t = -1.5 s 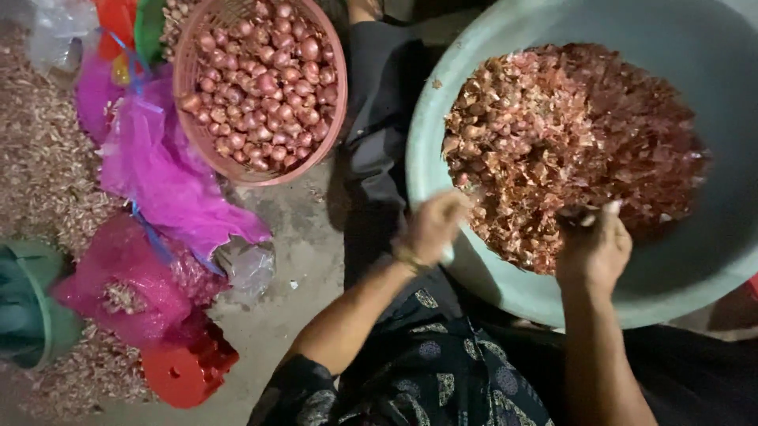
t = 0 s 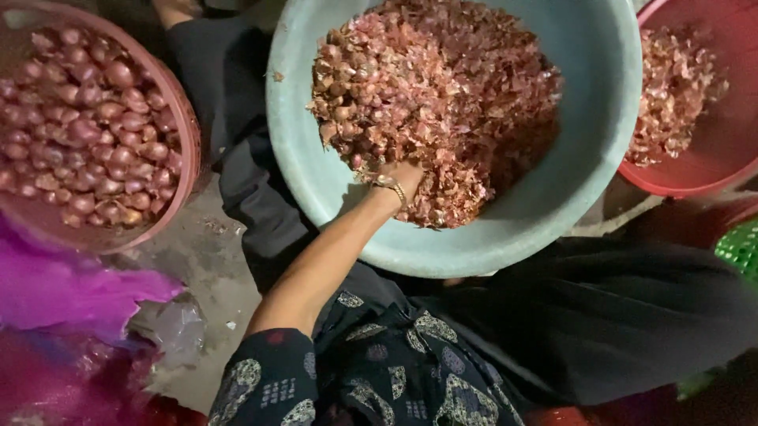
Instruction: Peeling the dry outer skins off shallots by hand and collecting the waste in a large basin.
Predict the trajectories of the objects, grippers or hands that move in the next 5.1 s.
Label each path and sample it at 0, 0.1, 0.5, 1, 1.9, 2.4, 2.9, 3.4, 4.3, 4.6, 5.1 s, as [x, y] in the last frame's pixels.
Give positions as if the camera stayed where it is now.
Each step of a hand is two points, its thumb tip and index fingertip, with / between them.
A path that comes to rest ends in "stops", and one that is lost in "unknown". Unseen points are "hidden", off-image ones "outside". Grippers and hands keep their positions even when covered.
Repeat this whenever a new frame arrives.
handful of reddish shallots: hidden hidden hidden [384, 150] [396, 166] [413, 197] [400, 191] [401, 200] [410, 202] [398, 193] [393, 195]
left hand: [408, 181]/[412, 179] [410, 167]/[417, 157] [433, 228]/[434, 209] [397, 155]/[388, 146] [404, 149]/[398, 151] [416, 181]/[422, 176] [410, 175]/[413, 158] [405, 176]/[410, 167] [403, 171]/[408, 178] [385, 157]/[395, 166] [386, 164]/[391, 176]

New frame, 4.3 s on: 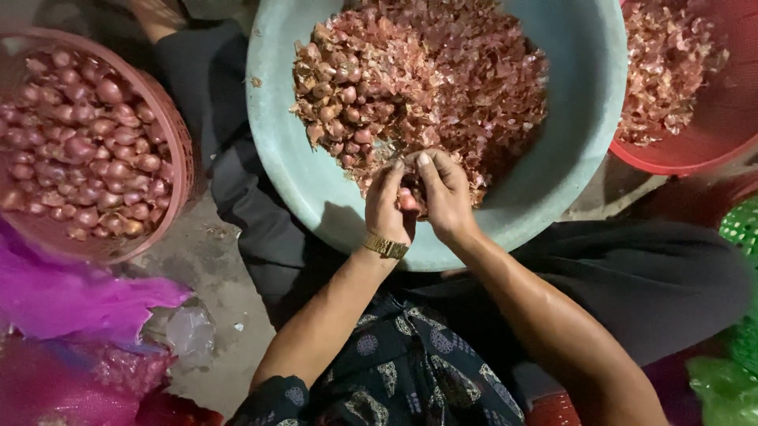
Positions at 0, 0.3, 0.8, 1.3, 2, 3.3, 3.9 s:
handful of reddish shallots: [409, 194] [396, 185] [390, 188] [390, 189] [383, 172] [407, 190] [406, 198]
left hand: [399, 164]/[405, 171] [381, 151]/[391, 159] [382, 157]/[388, 169] [396, 166]/[395, 160] [394, 157]/[391, 152] [416, 178]/[414, 167] [404, 175]/[408, 174]
right hand: [424, 156]/[407, 160] [400, 171]/[389, 166] [419, 155]/[410, 146] [440, 132]/[430, 157] [386, 161]/[385, 127] [436, 161]/[423, 164] [406, 180]/[395, 153]

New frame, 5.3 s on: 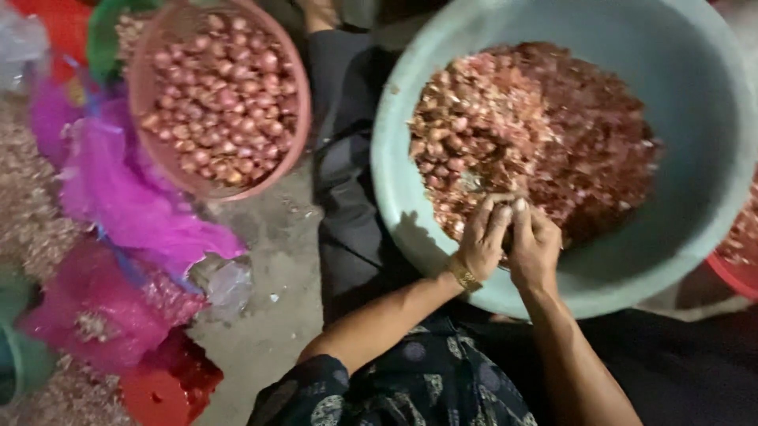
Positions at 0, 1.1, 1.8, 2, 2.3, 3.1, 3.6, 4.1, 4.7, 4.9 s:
left hand: [507, 206]/[518, 202] [252, 161]/[249, 157] [249, 160]/[249, 157] [246, 149]/[243, 140] [489, 216]/[491, 186] [511, 210]/[527, 185] [507, 208]/[518, 185] [522, 233]/[513, 213] [517, 208]/[512, 211] [521, 220]/[513, 210]
right hand: [520, 204]/[503, 226] [477, 23]/[478, 14] [450, 179]/[449, 164] [482, 149]/[473, 163] [535, 185]/[520, 214] [519, 214]/[513, 218] [518, 213]/[511, 213] [551, 209]/[543, 196] [530, 212]/[515, 209] [535, 211]/[520, 207]

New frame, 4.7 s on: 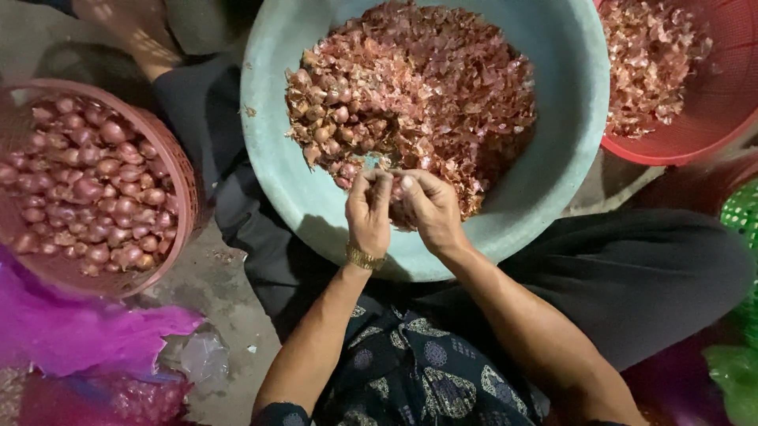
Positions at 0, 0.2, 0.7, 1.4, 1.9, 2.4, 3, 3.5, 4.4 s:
small pink shallots: [393, 189] [395, 187] [393, 188] [394, 194] [387, 197] [358, 145] [259, 100] hidden hidden
left hand: [390, 177]/[392, 179] [404, 184]/[395, 177] [400, 188]/[399, 178] [401, 197]/[398, 163] [394, 207]/[382, 175] [354, 118]/[367, 126] [253, 85]/[257, 84] [248, 160]/[228, 149] [328, 156]/[320, 155]
right hand: [408, 174]/[395, 176] [413, 171]/[400, 171] [396, 178]/[394, 184] [397, 171]/[393, 186] [390, 180]/[390, 186] [421, 156]/[423, 179] [409, 168]/[402, 162] [394, 172]/[403, 154] [390, 181]/[391, 167]

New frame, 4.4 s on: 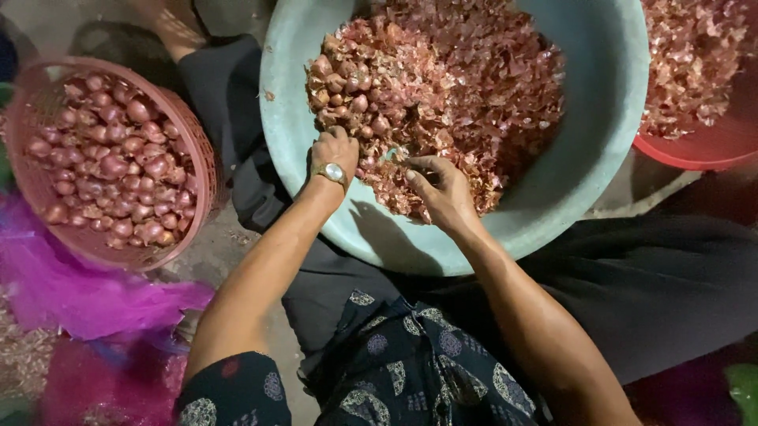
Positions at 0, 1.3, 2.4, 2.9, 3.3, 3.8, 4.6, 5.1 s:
handful of brownish shallots: [336, 130] [382, 189] [392, 189] [393, 184] [406, 181] [385, 193] [401, 189] [396, 197]
left hand: [348, 148]/[340, 147] [389, 170]/[391, 166] [378, 160]/[391, 167] [373, 158]/[392, 165] [406, 171]/[409, 153] [378, 163]/[392, 161] [386, 163]/[398, 168] [373, 160]/[393, 176]
right hand: [405, 175]/[407, 161] [417, 157]/[418, 152] [389, 194]/[390, 186] [391, 186]/[391, 174] [422, 156]/[411, 170] [421, 161]/[432, 125] [404, 175]/[389, 178] [427, 156]/[421, 158]

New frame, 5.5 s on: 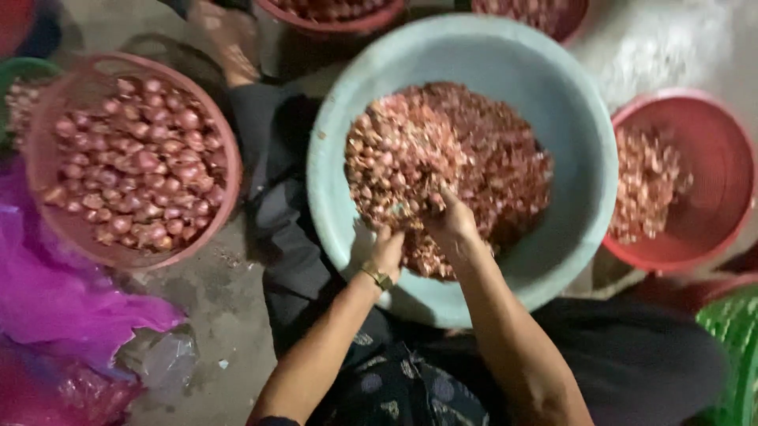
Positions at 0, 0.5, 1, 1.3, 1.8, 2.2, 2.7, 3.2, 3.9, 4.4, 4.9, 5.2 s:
handful of brownish shallots: [400, 225] [406, 231] [434, 250] [441, 264] [442, 253] [413, 246] [420, 245] [425, 250] [414, 234] [425, 241] [452, 254] [444, 256]
left hand: [399, 229]/[402, 228] [405, 206]/[418, 231] [444, 230]/[447, 251] [446, 249]/[446, 268] [447, 244]/[444, 235] [404, 205]/[407, 219] [412, 223]/[429, 240] [427, 246]/[421, 253] [421, 225]/[429, 229] [430, 240]/[435, 206] [453, 247]/[458, 235] [439, 238]/[449, 235]
right hand: [445, 176]/[440, 186] [401, 212]/[399, 197] [447, 234]/[440, 243] [479, 217]/[474, 220] [465, 224]/[448, 208] [462, 226]/[468, 207] [444, 234]/[442, 218] [438, 240]/[423, 233] [419, 220]/[430, 195] [494, 229]/[479, 236] [471, 231]/[460, 252] [458, 237]/[449, 254]

